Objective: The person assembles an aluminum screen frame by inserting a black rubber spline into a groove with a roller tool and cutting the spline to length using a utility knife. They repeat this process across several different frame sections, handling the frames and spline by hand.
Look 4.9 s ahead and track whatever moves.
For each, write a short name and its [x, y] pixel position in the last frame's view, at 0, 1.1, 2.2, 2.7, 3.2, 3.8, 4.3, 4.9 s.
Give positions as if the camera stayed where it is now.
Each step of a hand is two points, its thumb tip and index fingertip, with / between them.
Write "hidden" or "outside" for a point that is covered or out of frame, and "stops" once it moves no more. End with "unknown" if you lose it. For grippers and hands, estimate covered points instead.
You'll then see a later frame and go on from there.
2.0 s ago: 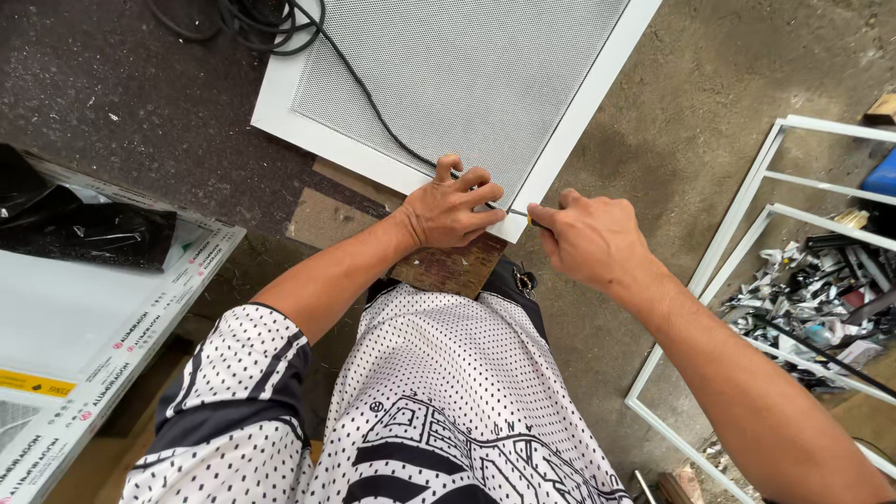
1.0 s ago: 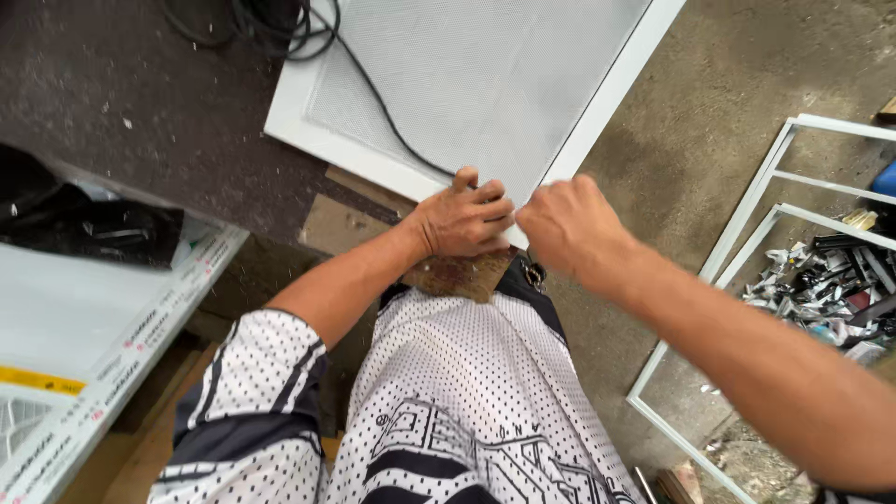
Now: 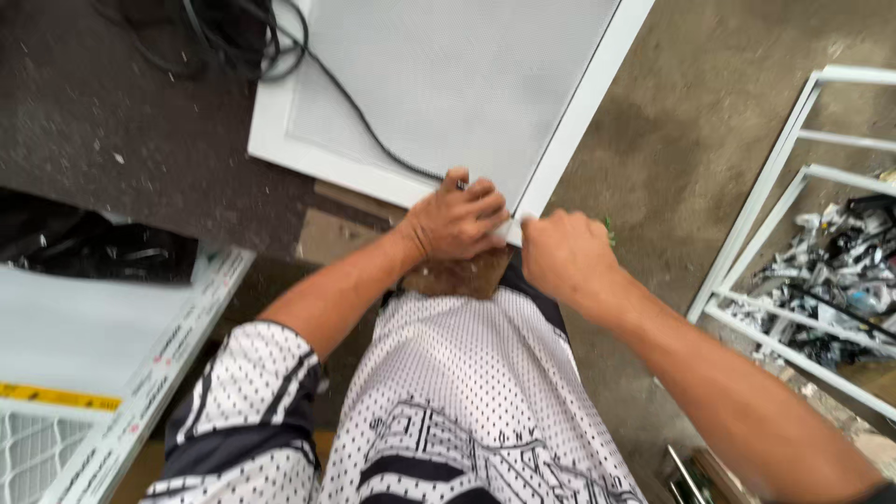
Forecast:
yellow and black screwdriver: hidden [538, 224] [539, 219] [535, 220] [538, 228] [535, 226] [528, 217] [519, 211]

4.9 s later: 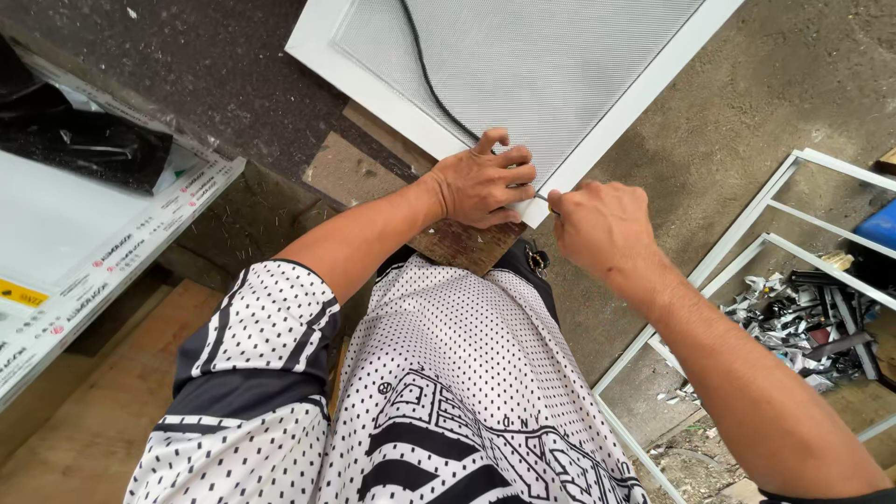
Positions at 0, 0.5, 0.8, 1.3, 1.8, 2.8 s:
yellow and black screwdriver: [549, 200] [553, 197] [549, 204] [605, 193] [688, 176] [245, 67]
left hand: [518, 224]/[522, 194] [513, 222]/[526, 193] [514, 224]/[525, 193] [516, 224]/[525, 190] [517, 230]/[526, 193] [295, 90]/[265, 71]
right hand: [563, 218]/[557, 211] [572, 212]/[561, 204] [562, 214]/[554, 208] [556, 215]/[558, 222] [667, 206]/[684, 175] [647, 264]/[647, 209]

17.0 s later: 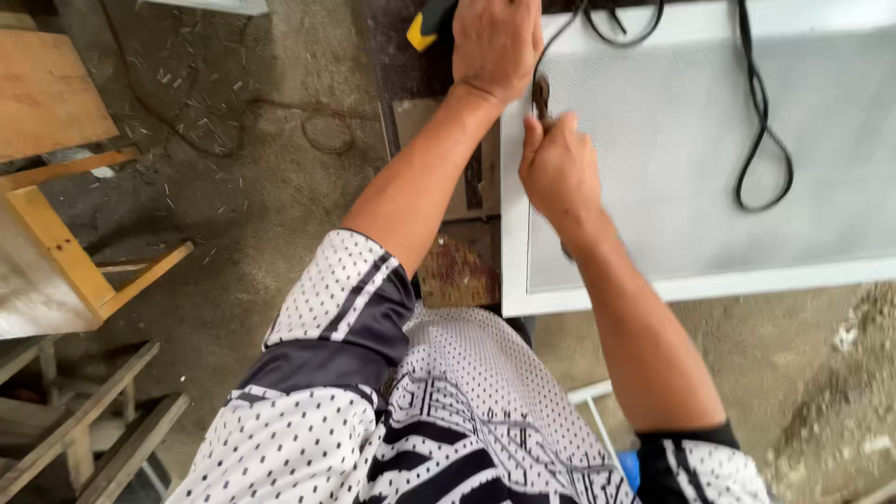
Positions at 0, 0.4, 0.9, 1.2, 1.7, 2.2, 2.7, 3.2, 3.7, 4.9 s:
wooden-handled spline roller: [552, 157] [558, 143] [551, 147] [559, 178] [614, 283] [639, 391] [654, 452] [702, 425] [689, 316] [784, 111]
left hand: [539, 1]/[536, 4] [535, 20]/outside [542, 24]/outside outside outside [583, 341]/[610, 306] [591, 327]/[567, 263] [553, 189]/[561, 128] [520, 228]/[549, 187] [757, 150]/[748, 116]
right hand: [532, 137]/[555, 157] [532, 111]/[551, 132] [525, 137]/[541, 157] [536, 115]/[555, 136] [588, 294]/[613, 309] [558, 433]/[552, 443] [647, 436]/[643, 435] [686, 413]/[681, 405] [703, 284]/[688, 288] [792, 352]/[745, 331]

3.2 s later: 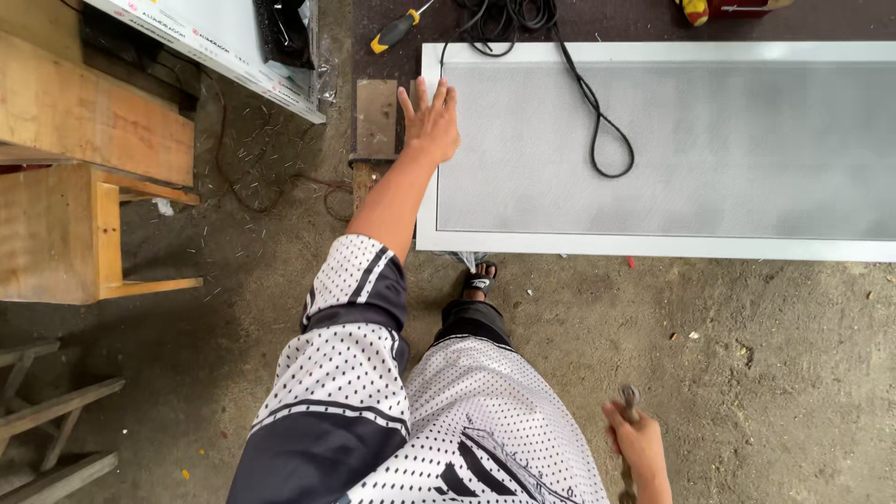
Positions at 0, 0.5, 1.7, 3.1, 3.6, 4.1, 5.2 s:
white aluminum mesh screen frame: [672, 151] [672, 151] [672, 151] [741, 232] outside outside [644, 169]
black rubber spline bundle: [504, 20] [504, 20] [504, 20] [560, 103] [556, 285] [636, 422] hidden
wooden-handled spline roller: [630, 431] [580, 267] [582, 67] outside stops
left hand: [449, 129]/[450, 83] [426, 159]/[447, 129] [566, 84]/[559, 68] [579, 101]/[587, 47] [576, 310]/[596, 212] [677, 465]/[638, 374] [831, 213]/[816, 218]
right hand: [607, 407]/[607, 407] [579, 225]/[573, 238] [664, 285]/[636, 289] [821, 301]/[767, 271] outside/[865, 347] unknown

